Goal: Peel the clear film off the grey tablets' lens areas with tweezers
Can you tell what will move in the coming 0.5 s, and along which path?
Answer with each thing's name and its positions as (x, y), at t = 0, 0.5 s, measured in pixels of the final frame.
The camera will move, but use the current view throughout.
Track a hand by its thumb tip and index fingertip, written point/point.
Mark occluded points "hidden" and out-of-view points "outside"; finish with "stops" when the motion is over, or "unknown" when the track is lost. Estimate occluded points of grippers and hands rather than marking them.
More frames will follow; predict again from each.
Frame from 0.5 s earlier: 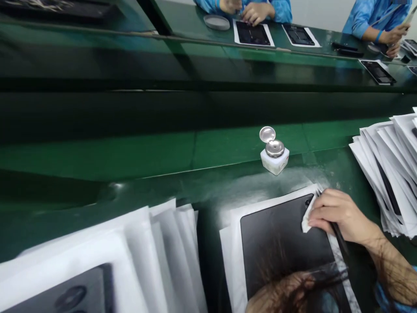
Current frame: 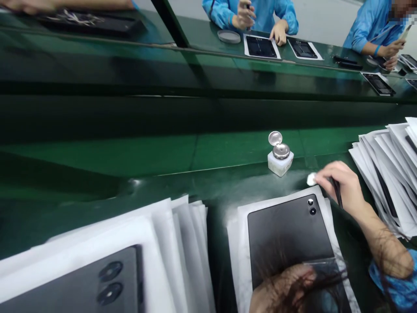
black tweezers: (337, 190) (344, 175)
small white wipe: (312, 179) (286, 149)
right hand: (317, 177)/(314, 184) (327, 167)/(312, 165)

